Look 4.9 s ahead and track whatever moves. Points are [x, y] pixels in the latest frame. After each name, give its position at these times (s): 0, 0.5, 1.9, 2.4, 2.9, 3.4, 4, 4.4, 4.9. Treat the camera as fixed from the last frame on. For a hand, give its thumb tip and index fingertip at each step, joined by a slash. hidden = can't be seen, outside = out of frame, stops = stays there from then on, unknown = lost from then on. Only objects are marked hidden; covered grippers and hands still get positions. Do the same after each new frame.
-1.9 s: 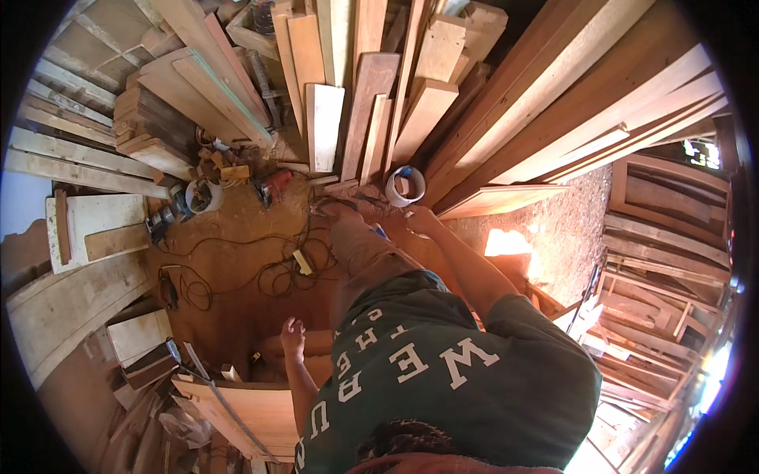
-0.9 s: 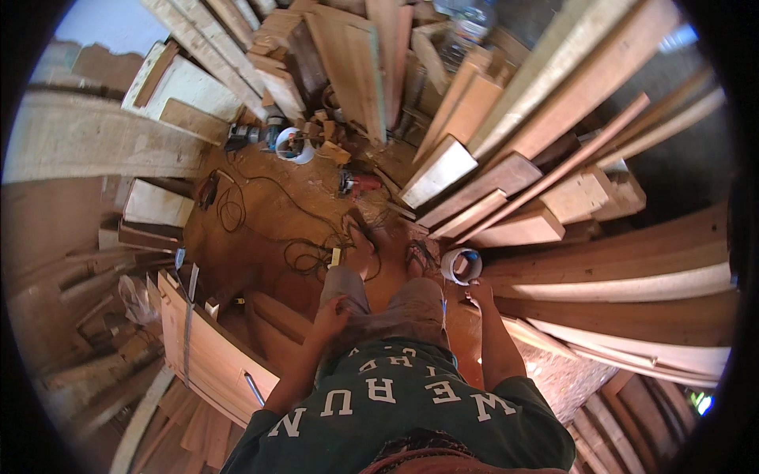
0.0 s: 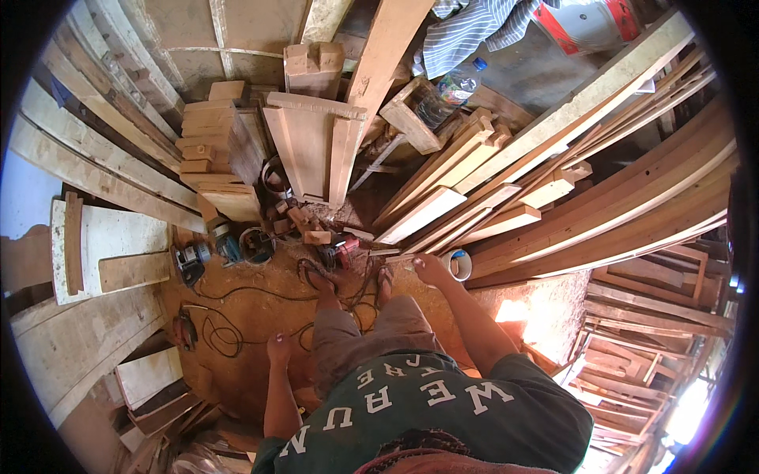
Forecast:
long thin wooden strip: [525, 187] [525, 187] [589, 201] [599, 199] stops
left hand: [285, 334]/[284, 332] [316, 312]/[313, 305] [582, 65]/[591, 37] [585, 65]/[586, 33] [587, 61]/[589, 30] [588, 59]/[593, 29] [589, 62]/[593, 36] [589, 72]/[593, 43] [581, 66]/[576, 33]
right hand: [413, 262]/[413, 258] [423, 280]/[419, 277] [577, 201]/[586, 204] [502, 184]/[503, 180] [491, 204]/[487, 200] [528, 199]/[523, 195] [521, 203]/[514, 195] [525, 173]/[521, 171] [490, 217]/[486, 211]

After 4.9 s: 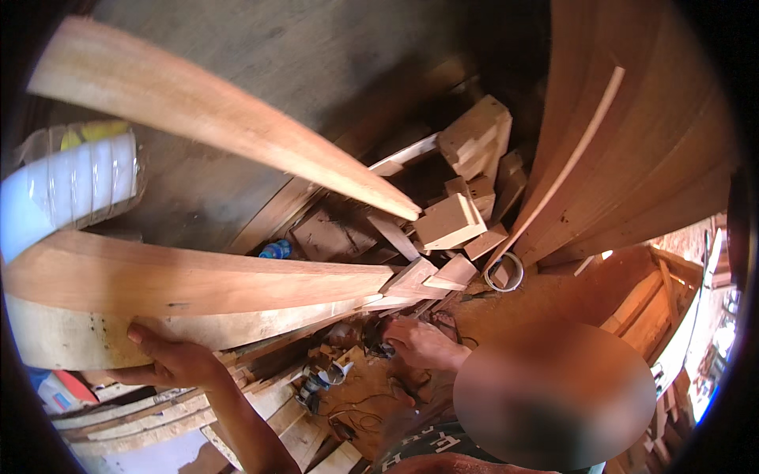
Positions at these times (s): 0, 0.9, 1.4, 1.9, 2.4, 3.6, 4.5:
long metal nail: hidden hidden hidden hidden hidden [523, 298] [511, 446]
small rectangular wooden block: [502, 276] [502, 276] [501, 273] [504, 293] [426, 347] [504, 283] [505, 280]
left hand: [127, 328]/[104, 353] [123, 276]/[72, 309] [369, 408]/[368, 394] [447, 345]/[444, 340] [424, 357]/[417, 352] [493, 304]/[489, 286] [500, 454]/[499, 446]
right hand: [394, 342]/[389, 335] [415, 380]/[414, 371] [493, 277]/[507, 276] [495, 307]/[512, 302] [499, 283]/[500, 282] [529, 312]/[529, 308] [518, 448]/[516, 439]

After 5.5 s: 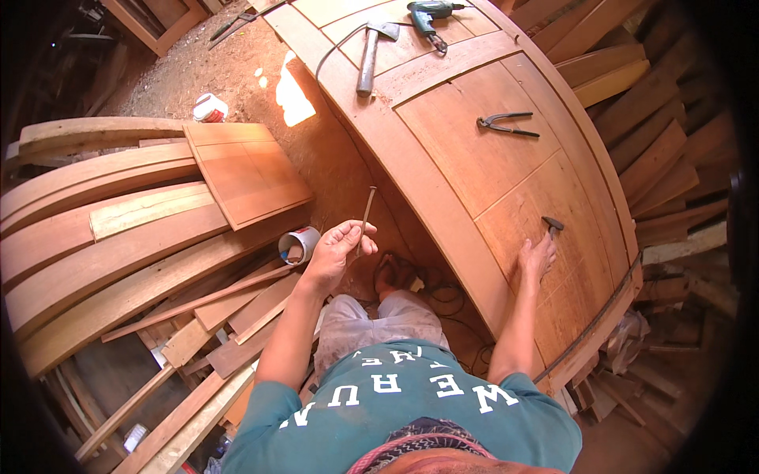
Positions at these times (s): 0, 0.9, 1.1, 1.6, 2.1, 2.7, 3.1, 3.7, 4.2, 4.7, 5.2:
small dark-handled hammer: [546, 243] [519, 249] [513, 259] [519, 297] [517, 301] [508, 287] [505, 265] [494, 245] [498, 250] [494, 242] [497, 243]
long metal nail: [366, 213] [409, 190] [422, 212] [437, 223] [448, 226] [448, 220] [448, 220] [443, 215] [447, 220] stops
left hand: [358, 226]/[371, 230] [398, 195]/[400, 198] [413, 217]/[414, 221] [428, 233]/[425, 232] [437, 234]/[434, 231] [437, 226]/[433, 223] [436, 226]/[433, 224] [433, 223]/[431, 221] [435, 227]/[433, 225] stops
right hand: [528, 241]/[547, 231] [523, 233]/[526, 235] [516, 244]/[519, 244] [514, 286]/[518, 284] [506, 298]/[512, 293] [495, 289]/[502, 280] [493, 272]/[500, 260] [481, 256]/[493, 239] [484, 258]/[498, 241] [478, 255]/[496, 233] [479, 257]/[499, 235]

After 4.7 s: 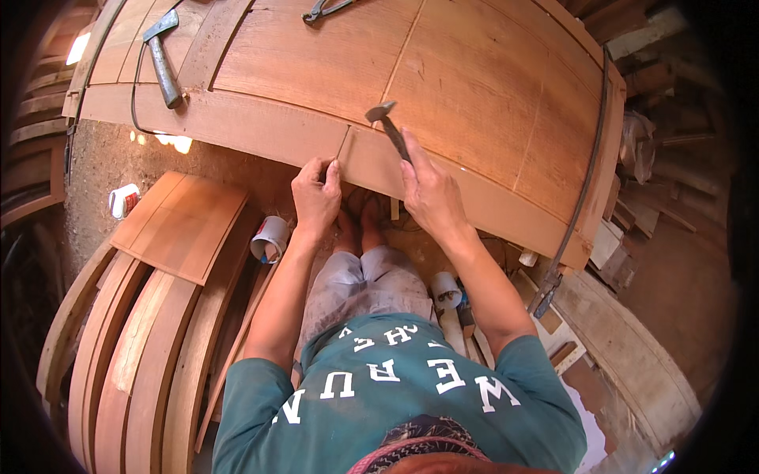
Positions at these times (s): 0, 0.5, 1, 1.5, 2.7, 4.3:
small dark-handled hammer: [402, 149] [404, 149] [423, 158] [389, 153] [545, 216] [541, 220]
long metal nail: [343, 143] [350, 146] [349, 144] [353, 145] [469, 197] [485, 199]
left hand: [338, 163]/[334, 161] [344, 166]/[340, 164] [339, 162]/[337, 163] [348, 161]/[343, 163] [460, 213]/[456, 212] [481, 215]/[475, 216]
right hand: [404, 166]/[409, 127] [405, 168]/[411, 128] [417, 174]/[428, 145] [395, 179]/[391, 141] [542, 221]/[552, 197] [540, 231]/[547, 206]

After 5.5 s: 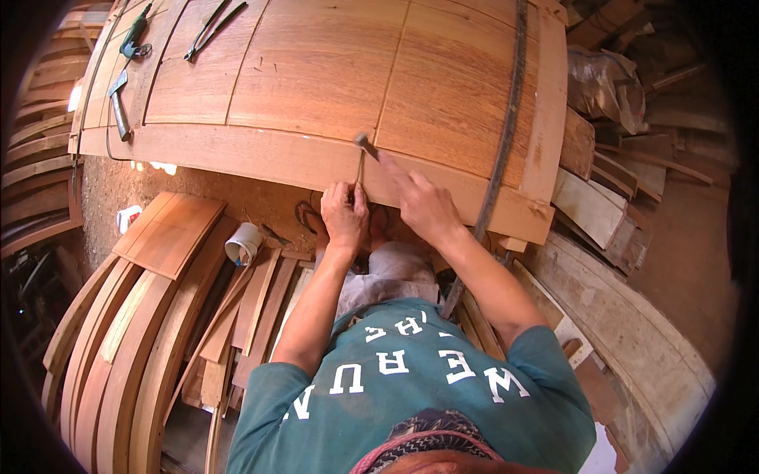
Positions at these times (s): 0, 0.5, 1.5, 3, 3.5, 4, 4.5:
small dark-handled hammer: [389, 166] [419, 158] [398, 158] [460, 147] [461, 113] [469, 55] [465, 19]
long metal nail: [361, 166] [353, 162] [364, 168] [322, 113] [393, 1] outside outside
left hand: [358, 186]/[353, 189] [349, 183]/[350, 185] [364, 186]/[361, 189] [322, 130]/[323, 131] [387, 9]/[383, 14] outside outside
right hand: [404, 189]/[390, 153] [424, 173]/[421, 136] [406, 178]/[400, 139] [456, 155]/[465, 129] [454, 118]/[463, 110] [468, 60]/[474, 58] [464, 23]/[470, 20]

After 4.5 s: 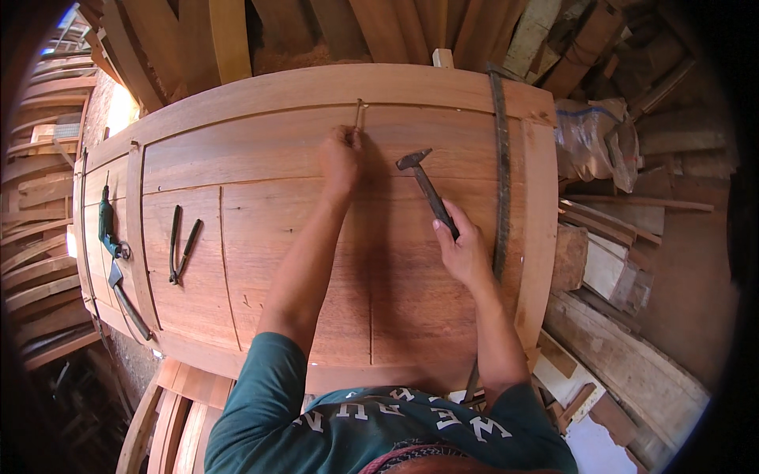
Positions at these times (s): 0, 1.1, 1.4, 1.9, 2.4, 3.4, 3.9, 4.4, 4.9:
small dark-handled hammer: [438, 207] [419, 116] [407, 119] [403, 112] [400, 114] [364, 173] [316, 161] [296, 149] [271, 141]
long metal nail: [357, 115] [356, 115] [359, 115] [348, 111] [360, 116] [211, 137] [221, 130] stops
left hand: [357, 131]/[353, 131] [355, 132]/[353, 133] [357, 133]/[355, 135] [349, 127]/[350, 131] [358, 134]/[355, 134] [210, 150]/[210, 150] [221, 144]/[222, 144] stops
right hand: [437, 221]/[443, 201] [419, 132]/[424, 98] [407, 135]/[411, 100] [403, 132]/[404, 96] [400, 134]/[405, 96] [365, 180]/[363, 149] [316, 172]/[316, 140] [296, 160]/[293, 129] [275, 155]/[268, 124]

